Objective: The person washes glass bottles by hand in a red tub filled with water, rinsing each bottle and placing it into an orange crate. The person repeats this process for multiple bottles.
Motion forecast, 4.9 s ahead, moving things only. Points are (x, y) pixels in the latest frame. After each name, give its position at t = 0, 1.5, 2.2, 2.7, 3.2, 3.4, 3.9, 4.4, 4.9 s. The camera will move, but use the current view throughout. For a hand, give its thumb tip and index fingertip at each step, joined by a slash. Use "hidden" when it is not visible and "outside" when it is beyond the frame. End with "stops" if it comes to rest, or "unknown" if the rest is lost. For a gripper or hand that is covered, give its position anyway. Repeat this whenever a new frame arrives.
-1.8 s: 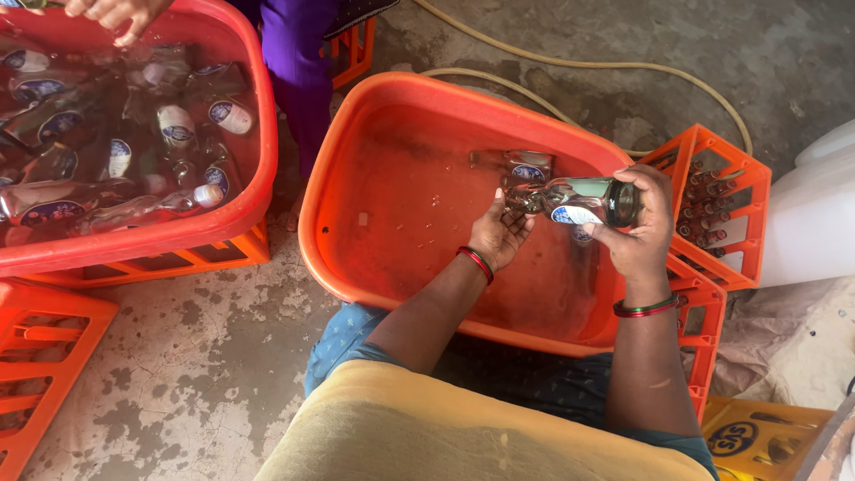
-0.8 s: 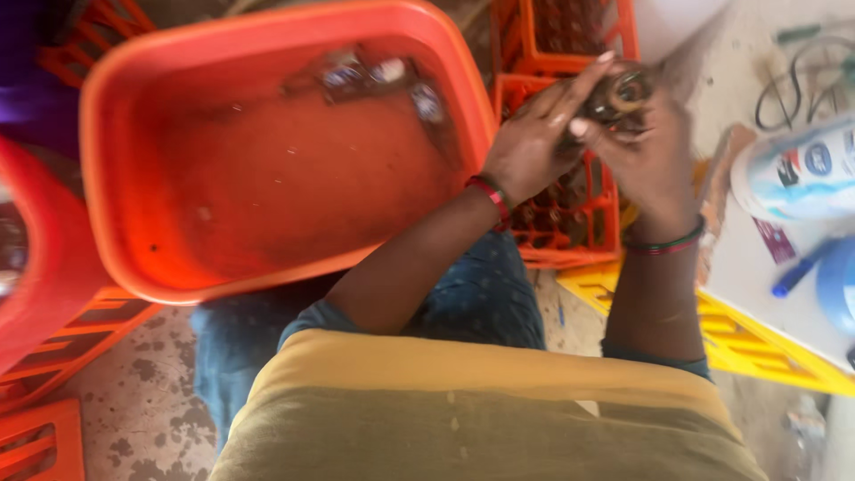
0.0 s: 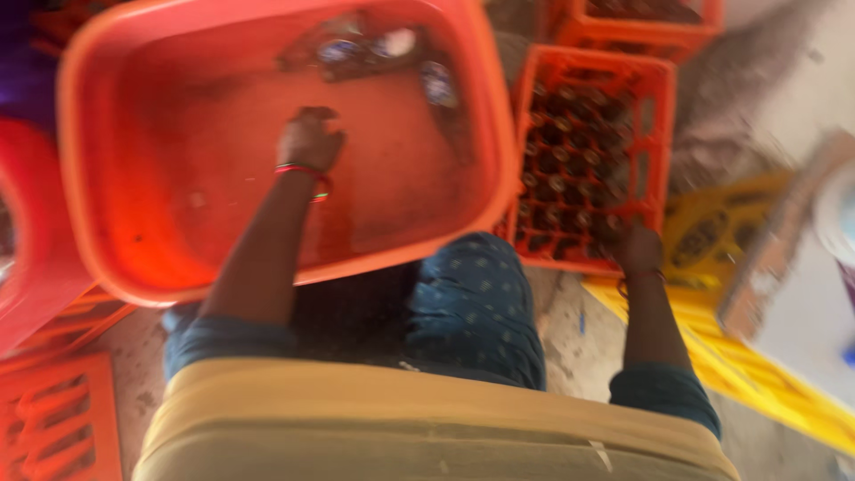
clear glass bottle with blue and white label: (444, 99) (360, 132) (354, 135) (353, 130) (357, 129) (382, 118) (343, 123) (394, 114) (383, 114)
left hand: (339, 130)/(334, 115) (326, 71)/(290, 62) (309, 117)/(322, 130) (309, 119)/(327, 132) (315, 121)/(334, 131) (309, 115)/(322, 122) (266, 104)/(276, 95) (329, 112)/(325, 101) (314, 112)/(322, 106)
right hand: (599, 226)/(620, 223) (438, 90)/(454, 76) (371, 99)/(384, 78) (378, 93)/(394, 74) (380, 90)/(395, 73) (438, 71)/(441, 70) (418, 90)/(410, 108) (450, 85)/(434, 100) (455, 70)/(436, 101)

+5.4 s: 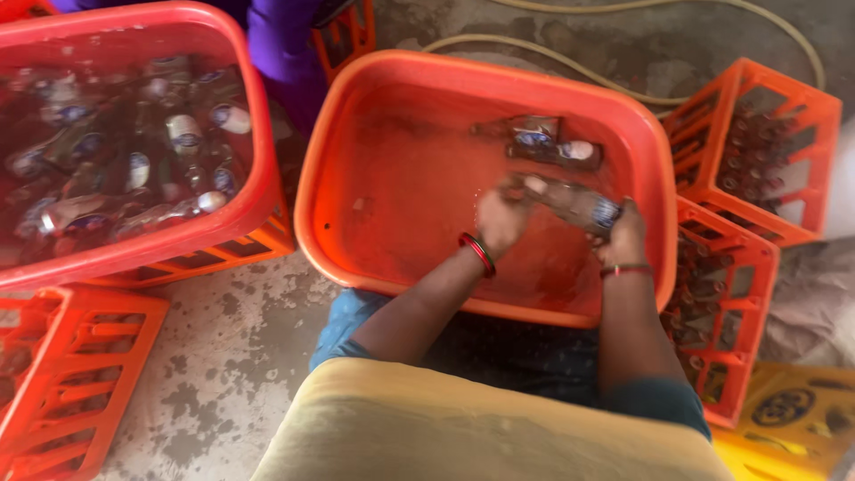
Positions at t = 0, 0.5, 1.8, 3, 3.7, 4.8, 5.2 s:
clear glass bottle with blue and white label: (568, 202) (559, 198) (556, 176) (560, 184) stops
left hand: (524, 186)/(512, 178) (505, 177)/(509, 175) (486, 152)/(480, 145) (485, 168)/(496, 178) (487, 169)/(499, 180) stops
right hand: (623, 200)/(595, 210) (612, 197)/(587, 203) (611, 181)/(610, 176) (609, 181)/(621, 167) stops

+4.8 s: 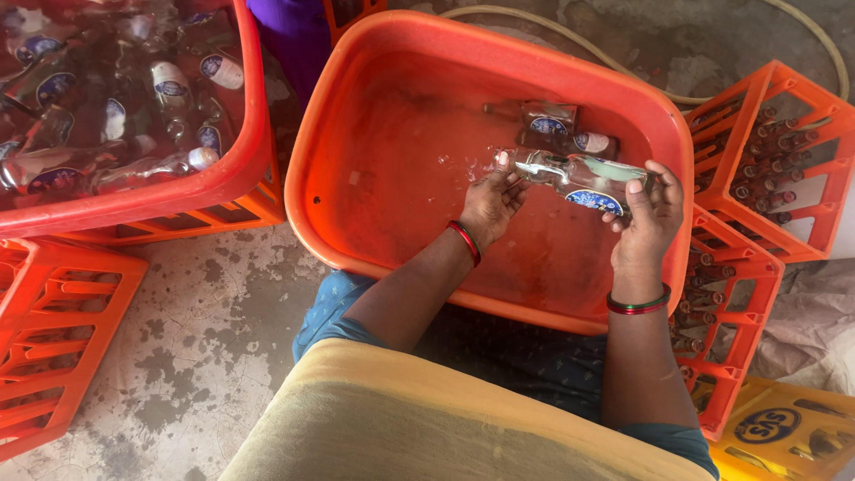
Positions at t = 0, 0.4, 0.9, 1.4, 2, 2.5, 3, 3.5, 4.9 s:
clear glass bottle with blue and white label: (580, 179) (580, 180) (582, 181) (583, 182) (577, 186) (535, 217) (533, 218) (577, 206) (597, 177)
left hand: (504, 156)/(515, 170) (504, 157)/(516, 169) (505, 163)/(516, 171) (508, 162)/(521, 177) (501, 164)/(517, 181) (489, 193)/(490, 189) (501, 185)/(494, 190) (535, 178)/(527, 179) (519, 164)/(534, 176)
right hand: (633, 180)/(651, 165) (633, 181)/(651, 164) (632, 181)/(652, 164) (627, 183)/(648, 163) (611, 187)/(630, 167) (569, 219)/(566, 210) (569, 222)/(559, 215) (626, 208)/(615, 193) (635, 171)/(684, 167)

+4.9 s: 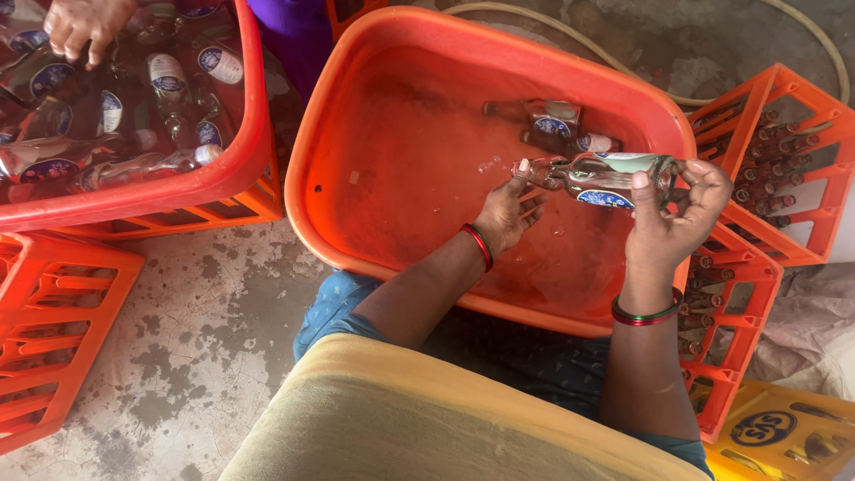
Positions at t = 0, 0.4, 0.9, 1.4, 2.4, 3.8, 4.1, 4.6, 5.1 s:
clear glass bottle with blue and white label: (598, 178) (598, 178) (584, 166) (650, 159) (655, 379) hidden hidden hidden hidden
clear glass bottle with blue and white label: (580, 142) (580, 142) (580, 142) (580, 142) (580, 142) (550, 164) (550, 175) (529, 200) (582, 210)
left hand: (521, 164)/(535, 176) (523, 168)/(531, 178) (579, 186)/(563, 147) (629, 216)/(629, 147) (468, 242)/(460, 213) (517, 237)/(505, 216) (516, 199)/(493, 166) (502, 154)/(486, 145) (532, 177)/(525, 171)
right hand: (637, 173)/(686, 169) (630, 183)/(682, 170) (666, 182)/(636, 172) (733, 181)/(750, 146) (668, 375)/(686, 384) (568, 186)/(570, 164) (571, 203)/(579, 169) (533, 240)/(571, 200) (627, 198)/(607, 199)

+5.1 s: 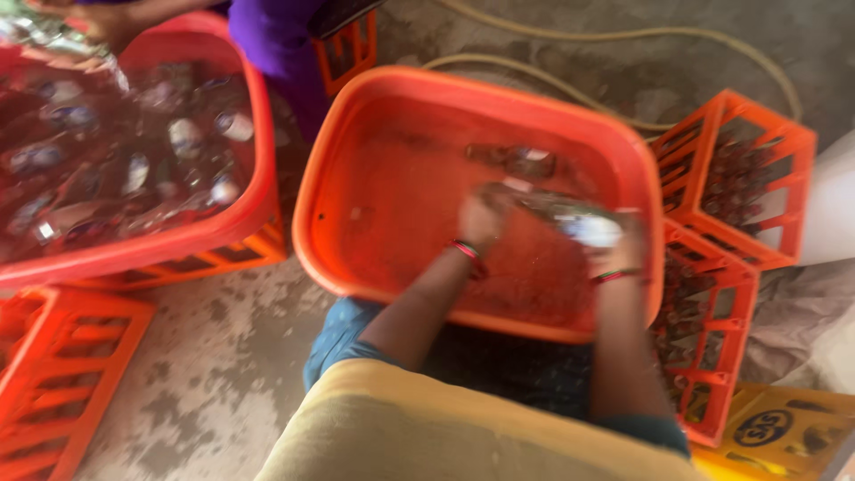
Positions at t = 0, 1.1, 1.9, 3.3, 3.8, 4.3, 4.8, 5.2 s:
clear glass bottle with blue and white label: (564, 216) (535, 218) (544, 208) (533, 216) (535, 216) (572, 207) (583, 204) (586, 201)
left hand: (517, 192)/(510, 188) (491, 184)/(497, 192) (489, 183)/(491, 179) (485, 177)/(501, 189) (491, 181)/(501, 176) (509, 178)/(515, 179) (507, 177)/(514, 176) (505, 178)/(507, 169)
right hand: (603, 205)/(586, 208) (597, 205)/(584, 212) (594, 209)/(585, 211) (616, 208)/(607, 207) (611, 204)/(605, 205) (638, 208)/(627, 208) (659, 199)/(647, 200) (665, 196)/(650, 197)

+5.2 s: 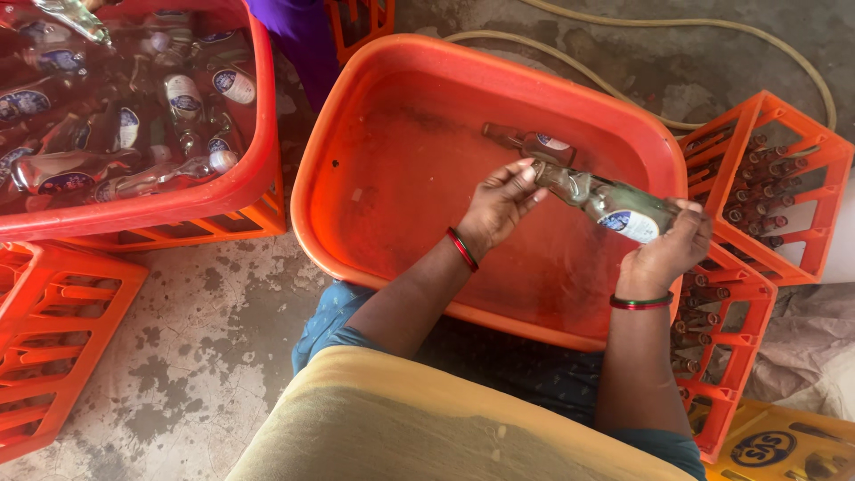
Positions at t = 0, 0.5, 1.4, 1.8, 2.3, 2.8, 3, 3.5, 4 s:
clear glass bottle with blue and white label: (611, 203) (590, 199) (590, 197) (575, 191) (541, 188) stops
left hand: (525, 171)/(528, 162) (519, 178)/(515, 178) (517, 181)/(513, 183) (524, 168)/(521, 152) (496, 145)/(494, 133) (491, 159)/(477, 171) stops
right hand: (697, 205)/(680, 205) (656, 192)/(661, 193) (650, 193)/(667, 190) (625, 206)/(610, 199) (588, 197)/(560, 207) (588, 196)/(576, 201) (590, 196)/(578, 201) (596, 191)/(585, 197) (594, 192)/(585, 197)

